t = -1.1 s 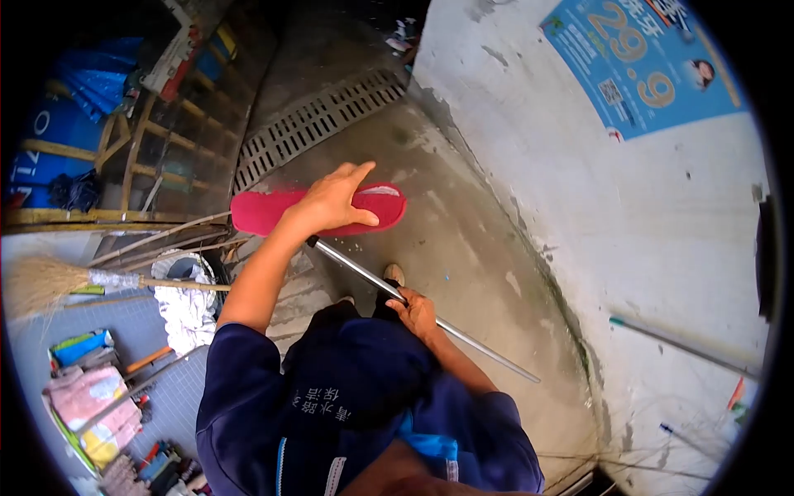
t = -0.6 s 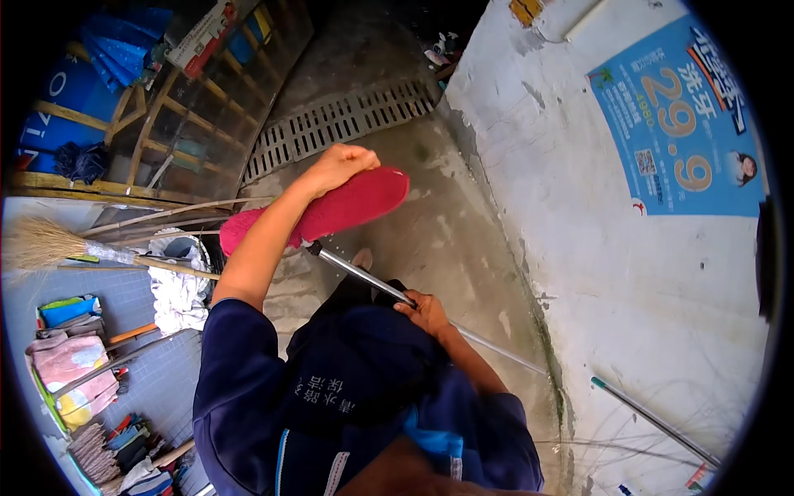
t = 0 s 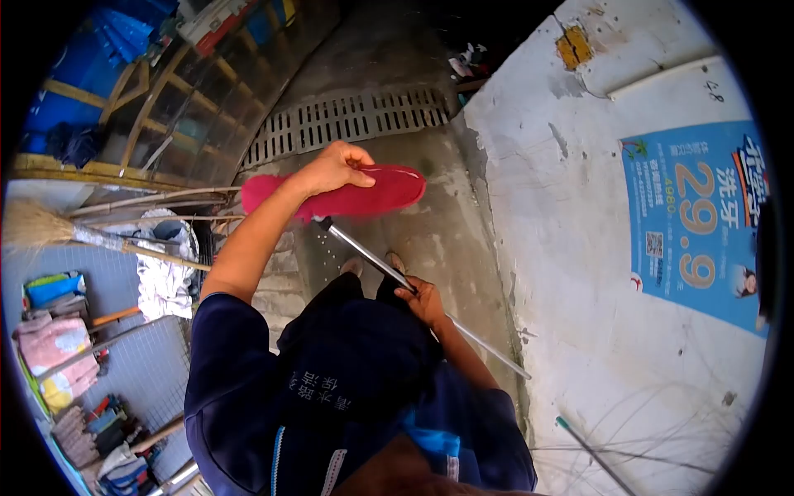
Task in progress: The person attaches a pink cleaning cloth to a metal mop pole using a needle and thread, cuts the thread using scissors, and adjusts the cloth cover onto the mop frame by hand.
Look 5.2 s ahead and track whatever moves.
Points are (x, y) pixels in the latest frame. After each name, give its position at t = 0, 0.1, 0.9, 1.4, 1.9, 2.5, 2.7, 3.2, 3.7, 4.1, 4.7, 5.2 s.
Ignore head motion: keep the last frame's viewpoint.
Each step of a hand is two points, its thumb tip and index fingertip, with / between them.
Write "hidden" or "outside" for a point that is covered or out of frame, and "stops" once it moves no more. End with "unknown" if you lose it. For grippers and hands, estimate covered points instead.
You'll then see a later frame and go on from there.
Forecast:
flat mop with pink cloth cover and metal pole: (328, 223) (329, 217) (285, 210) (276, 219) (281, 217) (302, 222) (275, 220) (277, 141) (283, 158) (298, 157) (277, 203) (266, 224)
left hand: (371, 182)/(373, 174) (381, 177)/(382, 170) (138, 235)/(142, 231) (157, 265)/(146, 256) (154, 273)/(140, 262) (183, 255)/(167, 242) (175, 245)/(164, 238) (213, 229)/(219, 222) (250, 221)/(252, 212) (290, 231)/(276, 226) (239, 233)/(210, 213) (235, 199)/(211, 180)
right hand: (399, 291)/(404, 288) (399, 283)/(403, 280) (384, 262)/(390, 259) (382, 255)/(385, 252) (381, 256)/(384, 253) (374, 255)/(388, 252) (370, 263)/(385, 257) (389, 218)/(390, 254) (396, 237)/(392, 275) (409, 237)/(397, 269) (392, 279)/(397, 304) (380, 302)/(392, 321)

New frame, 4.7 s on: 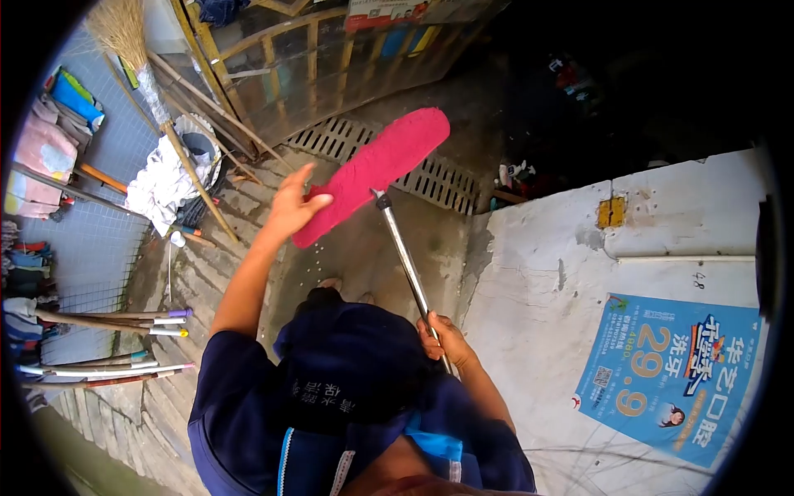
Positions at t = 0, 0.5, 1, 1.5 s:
flat mop with pink cloth cover and metal pole: (382, 201) (363, 210) (334, 228) (336, 218)
left hand: (325, 200)/(310, 164) (347, 172)/(325, 138) (339, 130)/(340, 128) (284, 120)/(292, 124)
right hand: (431, 311)/(422, 332) (417, 323)/(414, 343) (404, 333)/(409, 350) (399, 332)/(409, 329)

